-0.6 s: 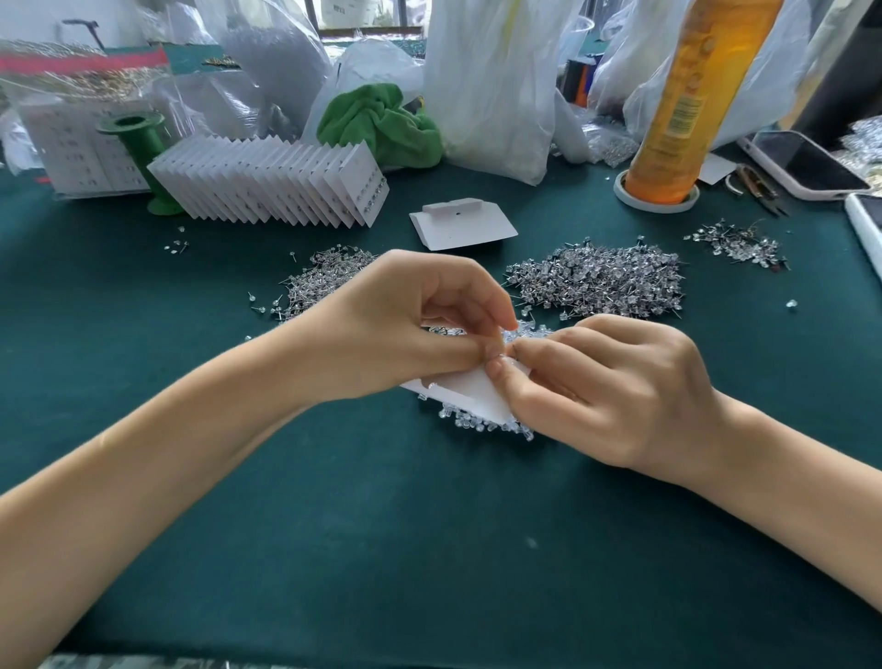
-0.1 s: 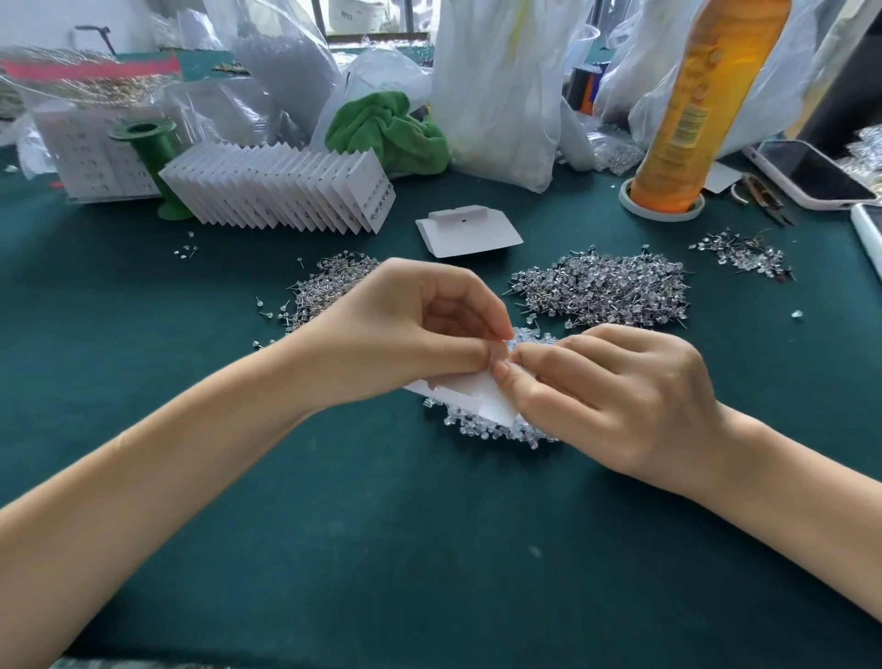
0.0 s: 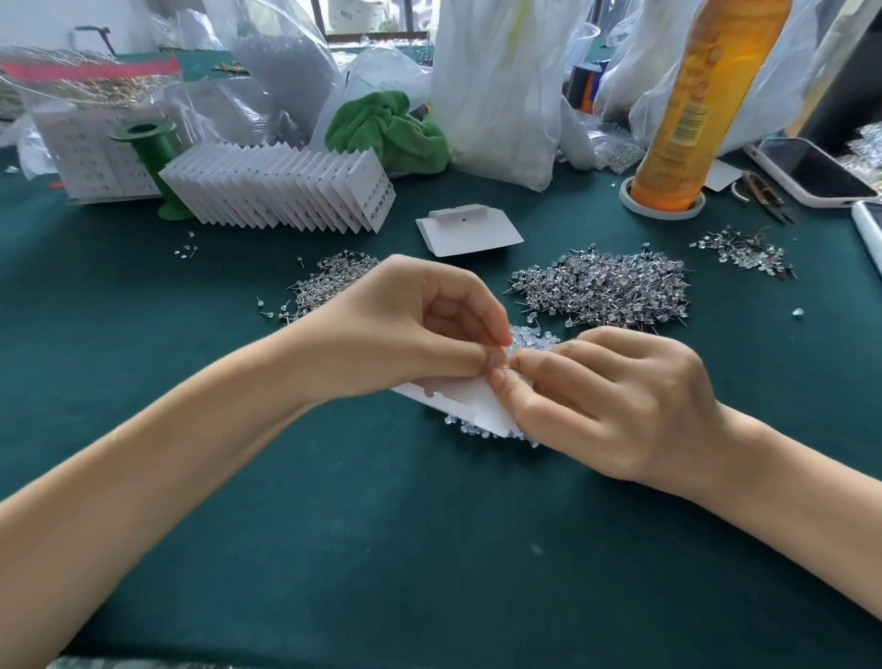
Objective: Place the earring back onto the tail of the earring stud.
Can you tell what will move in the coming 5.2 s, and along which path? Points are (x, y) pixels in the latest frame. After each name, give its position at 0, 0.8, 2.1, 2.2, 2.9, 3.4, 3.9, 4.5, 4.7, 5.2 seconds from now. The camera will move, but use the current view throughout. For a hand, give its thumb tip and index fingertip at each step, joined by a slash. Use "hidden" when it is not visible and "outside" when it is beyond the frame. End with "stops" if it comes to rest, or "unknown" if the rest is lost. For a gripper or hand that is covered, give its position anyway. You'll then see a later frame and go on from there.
white earring display card with studs: (462, 400) (538, 255) (440, 396) (439, 398) (437, 410) (443, 400) (453, 414) (451, 418) (449, 417) (442, 416)
left hand: (494, 363)/(505, 350) (435, 350)/(442, 344) (498, 366)/(519, 329) (497, 367)/(517, 331) (493, 381)/(525, 339) (500, 362)/(521, 318) (495, 379)/(522, 341) (498, 382)/(524, 353) (495, 386)/(523, 358) (499, 391)/(520, 367)
right hand: (515, 354)/(505, 368) (561, 283)/(597, 291) (510, 354)/(481, 368) (510, 355)/(480, 369) (507, 365)/(477, 377) (507, 359)/(486, 369) (507, 370)/(485, 380) (515, 367)/(492, 379) (512, 368)/(490, 384) (514, 371)/(482, 387)

